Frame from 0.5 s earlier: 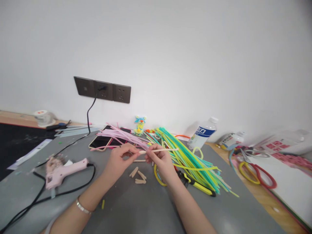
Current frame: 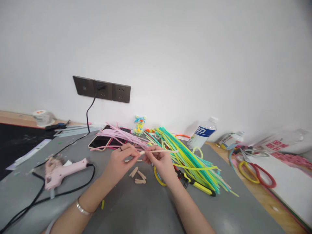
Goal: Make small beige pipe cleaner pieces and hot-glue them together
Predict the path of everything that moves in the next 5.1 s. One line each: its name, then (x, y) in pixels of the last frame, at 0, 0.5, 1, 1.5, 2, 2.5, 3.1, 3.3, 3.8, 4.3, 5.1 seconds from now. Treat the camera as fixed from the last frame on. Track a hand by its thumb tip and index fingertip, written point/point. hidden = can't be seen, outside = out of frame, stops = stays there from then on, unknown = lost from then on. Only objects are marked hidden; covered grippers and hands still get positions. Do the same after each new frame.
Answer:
beige pipe cleaner: (158, 151) (156, 153) (156, 159) (158, 160) (158, 160) (159, 161) (153, 169) (146, 170) (157, 157) (149, 155) (150, 155)
small folded beige pipe cleaner piece: (141, 153) (142, 153) (141, 155) (134, 167) stops
left hand: (138, 154)/(138, 159) (138, 156)/(140, 161) (138, 156)/(140, 162) (136, 160)/(134, 163) (144, 160)/(138, 164) (144, 156)/(139, 162) (139, 151)/(137, 155) (139, 149)/(136, 154) (144, 153)/(140, 160) (148, 167)/(142, 172) (147, 162)/(138, 165)
right hand: (144, 151)/(146, 154) (144, 152)/(145, 155) (146, 153)/(144, 156) (143, 157)/(141, 158) (142, 157)/(139, 158) (145, 156)/(145, 160) (144, 158)/(140, 159) (136, 162)/(137, 155) (144, 156)/(142, 158) (144, 163)/(144, 164) (147, 157)/(145, 160)

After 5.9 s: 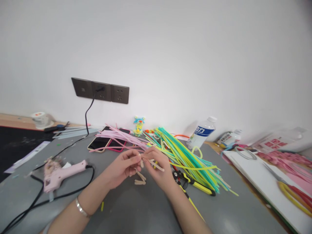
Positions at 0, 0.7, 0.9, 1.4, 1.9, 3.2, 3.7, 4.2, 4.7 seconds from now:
beige pipe cleaner: (150, 161) (148, 154) (148, 154) (147, 152) (148, 151) (140, 154) stops
left hand: (143, 157)/(137, 161) (139, 156)/(139, 158) (136, 157)/(139, 160) (140, 160)/(142, 160) (141, 157)/(141, 159) (139, 154)/(137, 155) (140, 152)/(138, 149) (140, 153)/(139, 150) (142, 156)/(141, 154)
right hand: (144, 158)/(142, 162) (144, 152)/(141, 157) (144, 154)/(143, 156) (144, 153)/(145, 154) (144, 153)/(147, 153) (144, 156)/(142, 159) (142, 159)/(137, 160) (143, 156)/(140, 158) (142, 156)/(143, 156)

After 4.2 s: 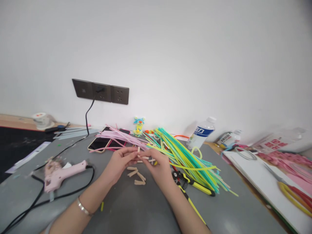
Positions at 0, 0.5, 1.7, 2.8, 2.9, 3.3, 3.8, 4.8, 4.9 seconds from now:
beige pipe cleaner: (139, 153) (141, 154) (141, 158) (142, 161) (142, 168) (145, 185) (144, 183) (141, 156) (141, 156)
left hand: (140, 153)/(139, 150) (142, 157)/(141, 155) (142, 161)/(139, 163) (142, 163)/(139, 166) (143, 169)/(141, 172) (144, 187)/(143, 188) (145, 184)/(142, 185) (138, 157)/(138, 160) (139, 157)/(138, 160)
right hand: (142, 157)/(139, 158) (141, 156)/(142, 157) (141, 158)/(143, 160) (142, 161)/(144, 162) (143, 166)/(144, 168) (145, 184)/(146, 183) (144, 184)/(147, 181) (141, 156)/(141, 157) (142, 157)/(140, 158)

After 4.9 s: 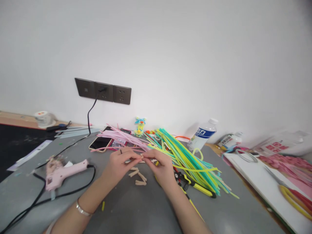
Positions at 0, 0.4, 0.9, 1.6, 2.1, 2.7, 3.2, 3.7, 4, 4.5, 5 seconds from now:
beige pipe cleaner: (142, 157) (141, 161) (142, 159) (141, 160) (135, 164) (137, 163) (133, 170) (133, 170) (134, 171) (136, 163) (137, 163)
beige pipe cleaner: (142, 162) (142, 162) (142, 162) (142, 162) (142, 162) (139, 162) (137, 162) (145, 150) (157, 151) (158, 156) (153, 165)
small folded beige pipe cleaner piece: (142, 177) (142, 177) (142, 177) (142, 177) (142, 174) (141, 164) (143, 171) stops
left hand: (140, 157)/(140, 160) (142, 160)/(131, 162) (140, 159)/(140, 161) (140, 160)/(139, 164) (135, 166)/(135, 169) (139, 166)/(136, 169) (127, 161)/(127, 164) (134, 153)/(133, 156) (135, 167)/(135, 163) (134, 163)/(133, 165) (138, 159)/(135, 163)
right hand: (144, 157)/(142, 159) (144, 161)/(142, 163) (144, 160)/(143, 162) (144, 160)/(142, 162) (143, 173)/(143, 176) (140, 163)/(141, 166) (139, 166)/(143, 169) (143, 153)/(139, 155) (151, 148)/(146, 157) (149, 149)/(145, 153) (140, 160)/(141, 160)

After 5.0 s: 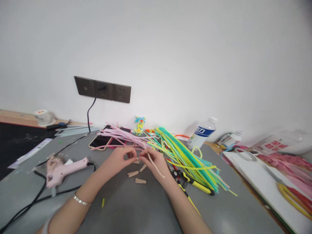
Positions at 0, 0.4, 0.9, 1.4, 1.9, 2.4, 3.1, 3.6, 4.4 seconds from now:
beige pipe cleaner: (136, 161) (138, 157) (142, 151) (141, 153) (140, 154) (140, 154) (139, 159) (140, 153) (140, 154)
beige pipe cleaner: (153, 163) (153, 163) (161, 158) (161, 159) (161, 160) (162, 160) (158, 162) (160, 152) (160, 154)
small folded beige pipe cleaner piece: (136, 162) (136, 162) (138, 160) (141, 158) (141, 160) (141, 160) (137, 167) stops
left hand: (138, 158)/(135, 161) (137, 157)/(136, 158) (136, 161)/(135, 163) (140, 156)/(138, 156) (142, 155)/(139, 153) (141, 155)/(139, 153) (139, 159)/(137, 161) (139, 153)/(136, 154) (141, 155)/(138, 155)
right hand: (139, 158)/(140, 158) (138, 158)/(140, 159) (143, 154)/(144, 155) (142, 155)/(143, 157) (141, 155)/(143, 158) (140, 156)/(142, 159) (139, 158)/(140, 161) (156, 144)/(148, 151) (143, 151)/(147, 154)

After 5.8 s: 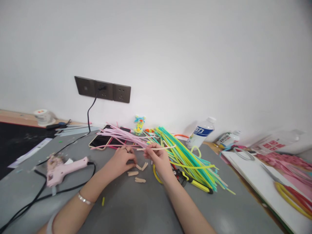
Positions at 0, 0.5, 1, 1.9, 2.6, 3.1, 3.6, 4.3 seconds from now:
beige pipe cleaner: (156, 149) (156, 149) (154, 149) (156, 150) (158, 151) (160, 159) (160, 157) (156, 157)
small folded beige pipe cleaner piece: (138, 167) (135, 167) (138, 154) (140, 151) (141, 149) (142, 151) (135, 165) (133, 165)
left hand: (134, 164)/(136, 165) (129, 165)/(130, 167) (134, 156)/(138, 156) (138, 153)/(138, 153) (135, 151)/(137, 155) (138, 156)/(140, 159) (133, 163)/(134, 166) (140, 156)/(137, 160)
right hand: (146, 148)/(148, 150) (147, 147)/(148, 149) (145, 150)/(145, 151) (145, 150)/(147, 150) (145, 150)/(145, 151) (147, 153)/(145, 155) (148, 151)/(145, 153) (142, 155)/(140, 159)

